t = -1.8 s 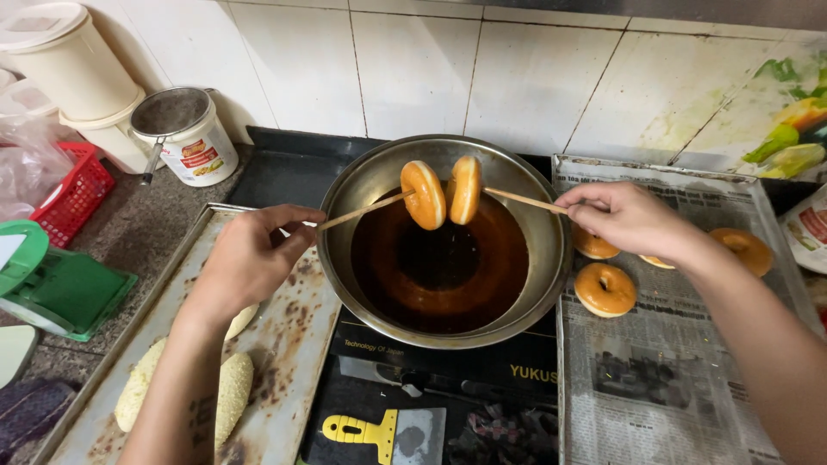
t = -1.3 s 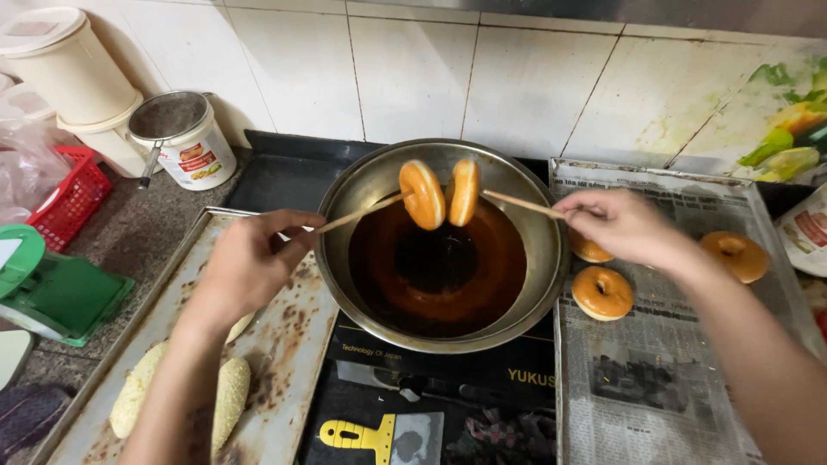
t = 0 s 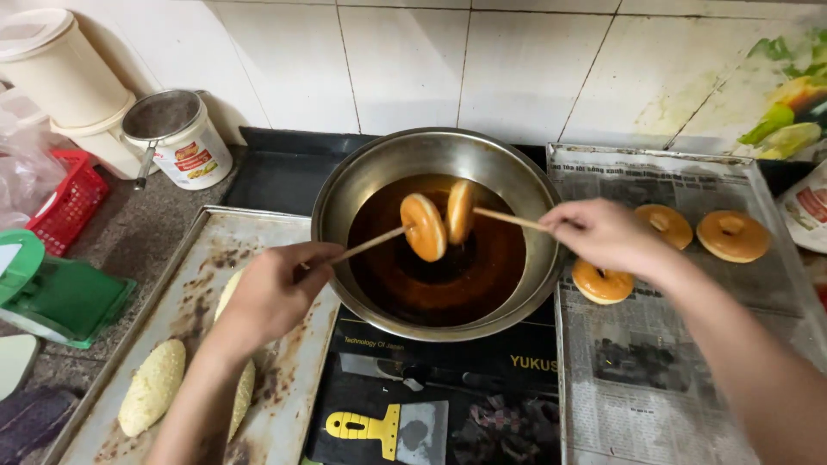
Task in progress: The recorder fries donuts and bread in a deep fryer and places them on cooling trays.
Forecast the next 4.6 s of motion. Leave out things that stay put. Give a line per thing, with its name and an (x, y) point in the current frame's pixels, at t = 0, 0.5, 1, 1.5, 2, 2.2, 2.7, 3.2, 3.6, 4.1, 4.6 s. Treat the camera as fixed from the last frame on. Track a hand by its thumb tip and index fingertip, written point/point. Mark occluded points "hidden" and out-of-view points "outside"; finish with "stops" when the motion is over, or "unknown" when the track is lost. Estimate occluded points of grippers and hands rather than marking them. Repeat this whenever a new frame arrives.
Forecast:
golden fried donut: (423, 227) (430, 216) (443, 215) (456, 210) (457, 216) (462, 263) (460, 245) (666, 318) (671, 311) (670, 288) (668, 284)
golden fried donut: (459, 212) (477, 203) (513, 207) (552, 193) (586, 201) (576, 247) (586, 215) (785, 306) outside outside outside
wooden chopstick: (367, 245) (382, 242) (411, 260) (441, 268) (461, 273) (475, 305) (473, 286) (756, 366) (758, 337) (764, 299) (761, 297)
wooden chopstick: (512, 220) (526, 212) (567, 213) (595, 196) (613, 202) (587, 242) (590, 225) outside outside outside outside
left hand: (326, 273)/(340, 256) (330, 282)/(348, 257) (359, 311)/(366, 278) (387, 329)/(388, 293) (404, 331)/(416, 295) (422, 345)/(429, 317) (414, 322)/(430, 298) (659, 407)/(671, 375) (672, 369)/(687, 343) (689, 302)/(682, 307) (696, 298)/(684, 306)
right hand: (558, 231)/(543, 229) (576, 229)/(559, 223) (615, 225)/(593, 218) (647, 206)/(624, 196) (657, 216)/(633, 206) (619, 251)/(602, 243) (616, 244)/(598, 236) outside outside outside outside

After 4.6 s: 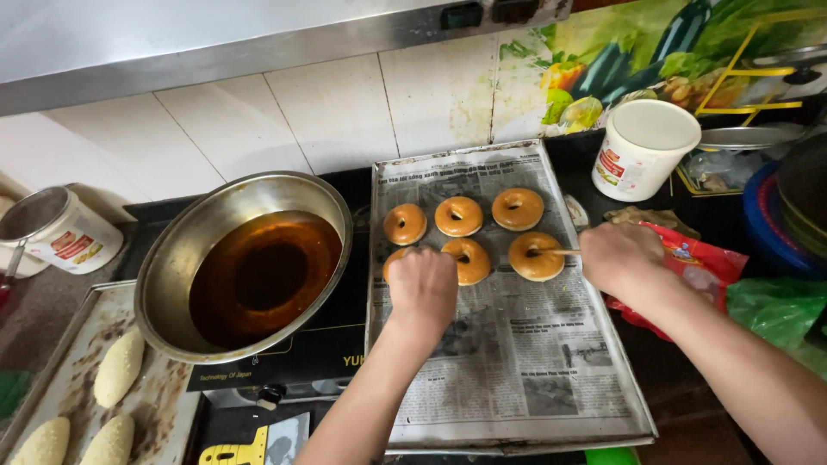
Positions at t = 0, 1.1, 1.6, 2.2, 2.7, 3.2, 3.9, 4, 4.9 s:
golden fried donut: (536, 256) (419, 332) hidden hidden hidden hidden hidden hidden hidden
wooden chopstick: (460, 258) (240, 330) outside (196, 358) (202, 363) stops
wooden chopstick: (561, 252) (247, 330) outside (199, 356) (205, 361) stops
yellow-handled scraper: (257, 448) (257, 448) (257, 448) (257, 448) (257, 448) outside outside outside outside
left hand: (433, 270)/(435, 279) (203, 464)/(202, 436) outside (202, 404)/(216, 401) outside/(182, 444) outside outside outside outside
right hand: (593, 251)/(598, 262) (226, 409)/(219, 402) outside (222, 415)/(220, 417) (201, 407)/(193, 412) (181, 407)/(174, 416) (48, 338)/(46, 344) (47, 343)/(51, 348) (4, 435)/(81, 408)

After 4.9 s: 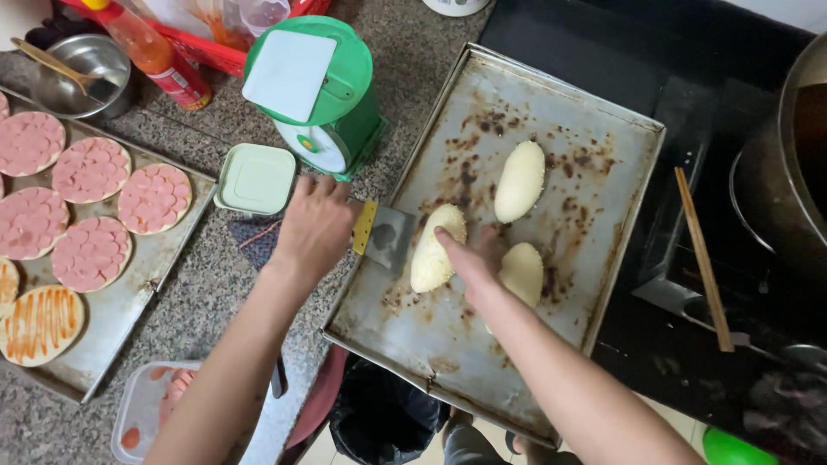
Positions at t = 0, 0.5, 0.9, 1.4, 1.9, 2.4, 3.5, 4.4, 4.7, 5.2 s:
yellow-handled scraper: (366, 227) (381, 228) (381, 230) (386, 233) (391, 229) (511, 237) (535, 257) (460, 197) (450, 185) (457, 164)
oval breaded dough: (437, 248) (439, 249) (439, 252) (442, 252) (471, 240) outside outside outside stops
left hand: (342, 217)/(350, 211) (359, 217)/(363, 219) (360, 220)/(364, 218) (367, 233)/(372, 223) (369, 238)/(375, 218) (460, 255)/(481, 209) (490, 280)/(502, 240) (429, 210)/(433, 187) (424, 179)/(430, 176) (437, 156)/(444, 158)
right hand: (436, 228)/(482, 228) (419, 237)/(471, 234) (426, 244)/(474, 240) (430, 245)/(473, 239) (458, 233)/(501, 214) outside outside (749, 75)/(757, 48) (561, 136)/(574, 139) (494, 169)/(555, 160)

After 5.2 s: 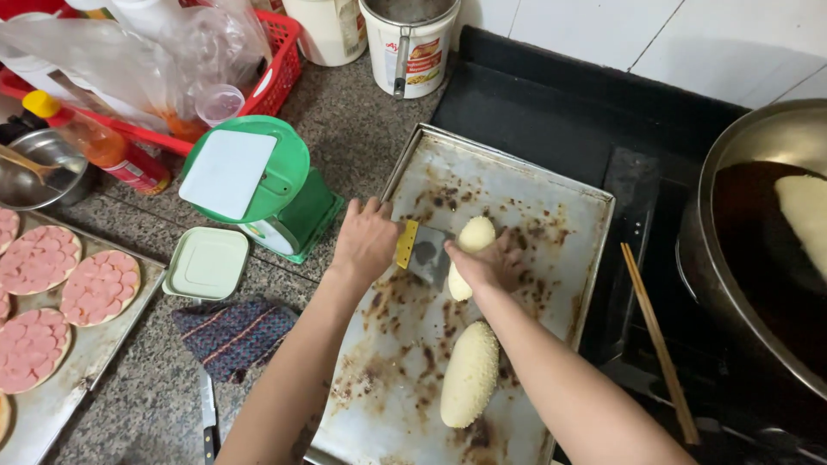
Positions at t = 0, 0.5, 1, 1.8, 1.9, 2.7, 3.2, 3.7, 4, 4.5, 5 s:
yellow-handled scraper: (406, 244) (418, 245) (424, 249) (417, 290) (420, 308) (430, 347) (426, 348) (389, 353) (386, 361) (399, 356) (405, 356)
oval breaded dough: (469, 256) (473, 259) (478, 261) (652, 240) (746, 235) (751, 244) (747, 242) (740, 235) stops
left hand: (387, 236)/(395, 237) (402, 247)/(404, 232) (409, 251)/(401, 237) (388, 315)/(398, 269) (391, 333)/(403, 290) (408, 377)/(412, 331) (406, 378)/(407, 334) (367, 369)/(377, 343) (365, 360)/(373, 349) (381, 355)/(387, 345) (389, 348)/(393, 344)
right hand: (446, 244)/(506, 231) (457, 250)/(500, 246) (466, 253)/(506, 248) (684, 271)/(718, 181) (781, 261)/outside (763, 255)/(805, 194) (772, 241)/outside (683, 273)/(677, 251) (490, 327)/(506, 324) (445, 356)/(501, 344) (454, 361)/(503, 351)

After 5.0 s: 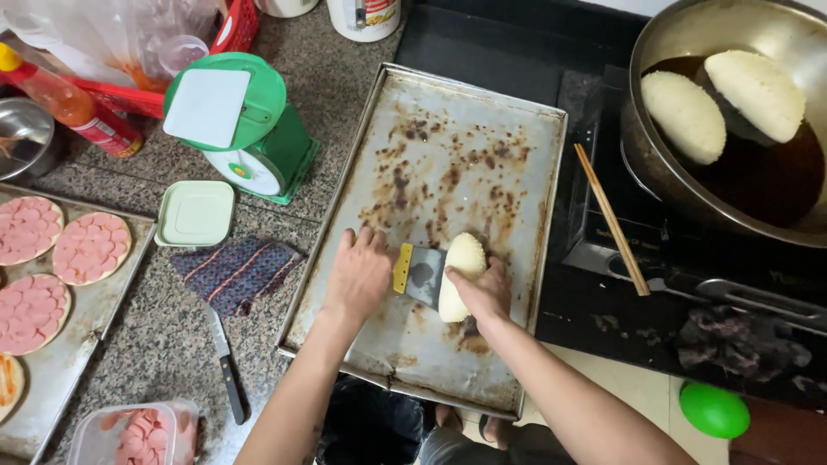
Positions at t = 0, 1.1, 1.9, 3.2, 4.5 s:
yellow-handled scraper: (402, 269) (462, 266) (504, 281) (573, 340) (637, 329)
oval breaded dough: (461, 276) (566, 255) (790, 160) (783, 161) (783, 161)
left hand: (386, 264)/(389, 260) (447, 285)/(462, 246) (507, 312)/(509, 270) (576, 356)/(583, 328) (692, 301)/(709, 259)
right hand: (447, 271)/(491, 261) (579, 264)/(582, 207) (800, 161)/outside outside outside

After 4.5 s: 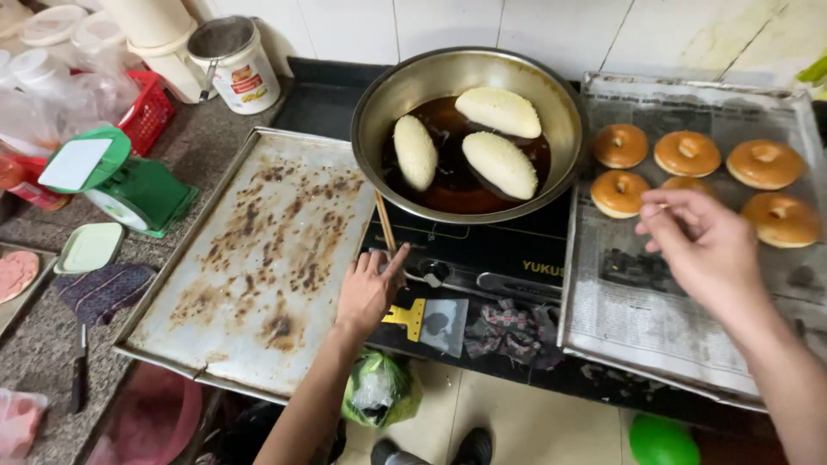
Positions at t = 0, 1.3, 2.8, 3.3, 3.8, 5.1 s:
wooden chopstick: (384, 226) (421, 181) (434, 136) (417, 118) (431, 108) (401, 123)
wooden chopstick: (388, 226) (429, 180) (577, 102) (573, 101) (572, 115) (530, 95)
oval breaded dough: (499, 112) (499, 112) (499, 112) (499, 112) (491, 125) (455, 134)
oval breaded dough: (499, 165) (499, 165) (469, 98) (435, 69) stops
left hand: (403, 279)/(403, 241) (405, 148)/(409, 126) (407, 86)/(412, 80) (391, 72)/(397, 65) (405, 72)/(411, 66) (372, 81)/(375, 82)
right hand: (649, 220)/(644, 201) (402, 146)/(404, 130) (574, 68)/(569, 66) (569, 63)/(562, 65) (564, 73)/(561, 90) (517, 51)/(519, 59)

